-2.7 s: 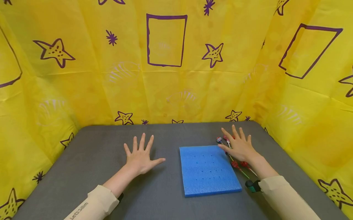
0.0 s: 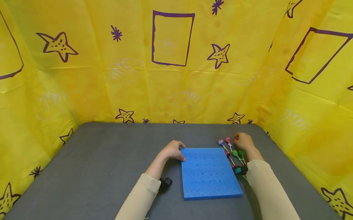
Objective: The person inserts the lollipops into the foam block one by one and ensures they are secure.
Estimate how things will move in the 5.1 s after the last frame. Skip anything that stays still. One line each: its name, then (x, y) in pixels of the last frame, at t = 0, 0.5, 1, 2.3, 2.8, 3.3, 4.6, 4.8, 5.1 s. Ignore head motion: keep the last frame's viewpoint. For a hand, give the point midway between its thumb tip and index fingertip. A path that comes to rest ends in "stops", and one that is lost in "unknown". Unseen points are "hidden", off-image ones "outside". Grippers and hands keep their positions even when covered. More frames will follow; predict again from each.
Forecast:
red lollipop: (236, 139) (236, 137) (228, 127) (199, 145) (199, 147) stops
right hand: (234, 141) (234, 138) (224, 125) (196, 144) (196, 147) stops

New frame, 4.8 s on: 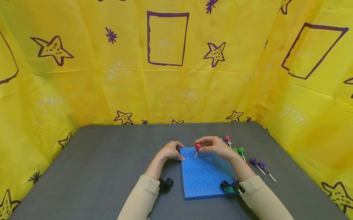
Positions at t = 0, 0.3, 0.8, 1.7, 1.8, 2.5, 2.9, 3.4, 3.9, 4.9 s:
right hand: (195, 147) (196, 147) (198, 143) (221, 131) (223, 131) (226, 136) stops

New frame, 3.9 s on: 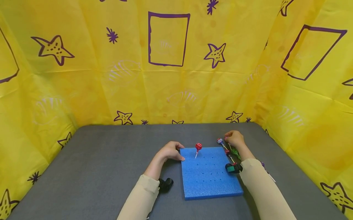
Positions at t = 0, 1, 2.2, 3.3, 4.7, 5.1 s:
pink lollipop: (227, 139) (228, 138) (219, 127) (212, 143) (208, 147) (207, 148)
right hand: (225, 139) (226, 137) (217, 125) (209, 143) (205, 147) (204, 149)

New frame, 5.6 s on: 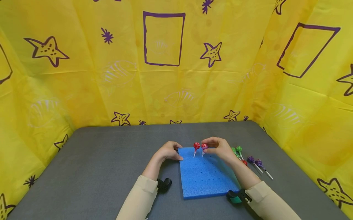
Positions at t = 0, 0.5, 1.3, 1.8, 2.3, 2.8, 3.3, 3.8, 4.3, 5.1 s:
right hand: (201, 148) (201, 148) (203, 145) (209, 137) (210, 133) (213, 131) (216, 132) (216, 136) (216, 138) (215, 141)

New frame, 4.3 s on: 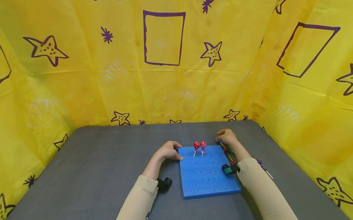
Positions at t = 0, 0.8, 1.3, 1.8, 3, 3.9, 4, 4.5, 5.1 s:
blue and pink lollipop with yellow stick: (218, 141) (218, 140) (218, 140) (218, 136) (218, 131) (216, 141) (215, 141) (214, 143) (214, 146)
right hand: (216, 138) (215, 140) (215, 139) (216, 135) (216, 129) (215, 140) (214, 141) (213, 143) (212, 146)

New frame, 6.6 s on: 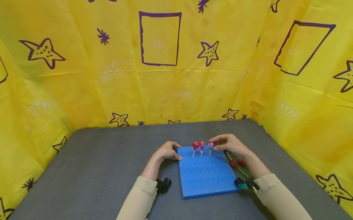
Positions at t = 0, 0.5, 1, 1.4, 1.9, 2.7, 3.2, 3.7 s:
right hand: (210, 146) (215, 143) (228, 137) (234, 137) (236, 142) (235, 147) stops

